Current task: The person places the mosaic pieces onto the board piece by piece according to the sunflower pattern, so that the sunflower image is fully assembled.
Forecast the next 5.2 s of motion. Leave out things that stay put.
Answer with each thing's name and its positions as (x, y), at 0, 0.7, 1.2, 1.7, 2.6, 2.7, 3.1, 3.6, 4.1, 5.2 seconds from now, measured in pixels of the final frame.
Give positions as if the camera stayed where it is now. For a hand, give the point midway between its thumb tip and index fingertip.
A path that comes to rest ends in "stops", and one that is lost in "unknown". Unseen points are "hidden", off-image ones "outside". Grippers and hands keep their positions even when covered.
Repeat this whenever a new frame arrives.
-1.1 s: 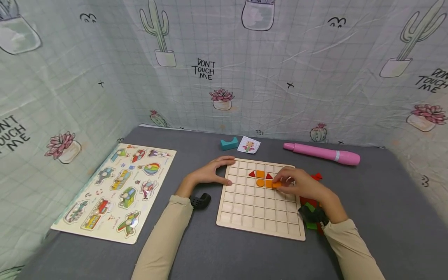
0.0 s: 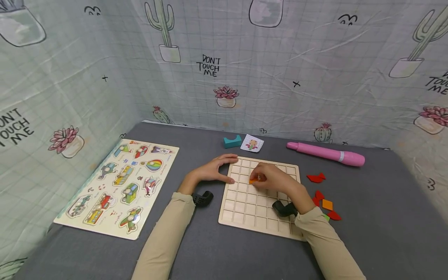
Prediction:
red triangle tile: (311, 178) (311, 178) (311, 178) (311, 178) (311, 178) (311, 178) (316, 181) (313, 182) (311, 183) (281, 191)
right hand: (251, 184) (254, 185) (268, 185) (287, 186) (311, 183) (311, 183) (310, 185) (310, 183) (308, 185) (278, 194)

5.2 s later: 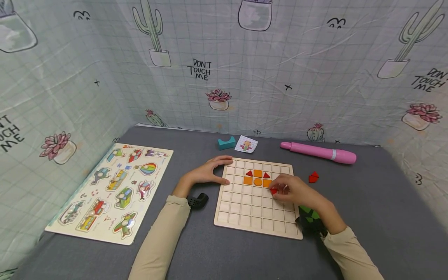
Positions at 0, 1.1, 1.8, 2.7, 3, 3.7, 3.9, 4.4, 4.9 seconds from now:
red triangle tile: (315, 175) (315, 175) (315, 175) (315, 175) (315, 177) (313, 180) (312, 181) (304, 180) (290, 182)
right hand: (271, 194) (264, 192) (286, 185) (309, 178) (312, 180) (311, 184) (309, 183) (301, 183) (287, 185)

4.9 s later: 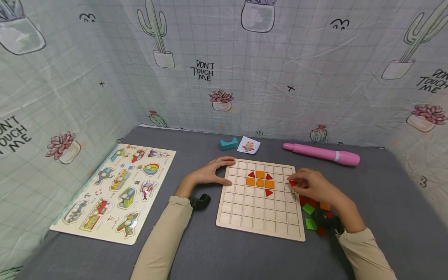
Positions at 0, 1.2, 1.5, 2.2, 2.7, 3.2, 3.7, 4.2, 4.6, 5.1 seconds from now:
red triangle tile: (293, 184) (251, 189) stops
right hand: (289, 186) (248, 193) (247, 192) (248, 192) (254, 190) (278, 189) (302, 188) (321, 198) (321, 204) (317, 202)

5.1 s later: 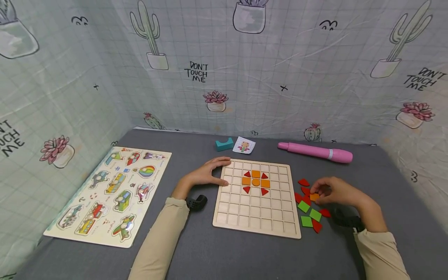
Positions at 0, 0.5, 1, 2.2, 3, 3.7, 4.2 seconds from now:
orange square tile: (314, 197) (312, 197) (303, 192) (264, 192) (256, 191) stops
right hand: (312, 199) (308, 200) (300, 195) (262, 195) (254, 195) (256, 193) (274, 193)

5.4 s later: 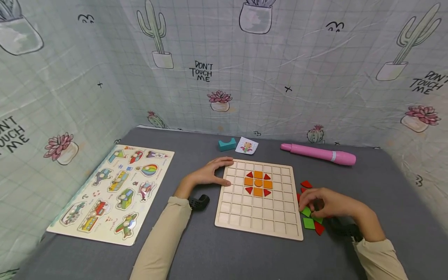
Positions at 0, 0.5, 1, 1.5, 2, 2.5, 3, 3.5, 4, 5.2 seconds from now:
green square tile: (306, 212) (304, 207) (304, 207) (303, 206) (293, 207) (283, 209) (280, 208) (264, 204) (258, 203) (257, 202)
right hand: (306, 215) (303, 210) (304, 210) (302, 209) (292, 211) (281, 212) (276, 212) (263, 208) (257, 207) (286, 197)

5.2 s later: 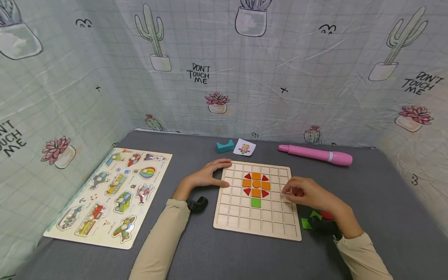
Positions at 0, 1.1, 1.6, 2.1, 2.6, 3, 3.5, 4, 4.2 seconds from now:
red leaf-shaped tile: hidden (302, 193) (302, 193) (287, 197) (275, 203) (270, 205) stops
right hand: (284, 197) (299, 197) (299, 196) (285, 201) (272, 207) (269, 210) (268, 210) (269, 210) (271, 208)

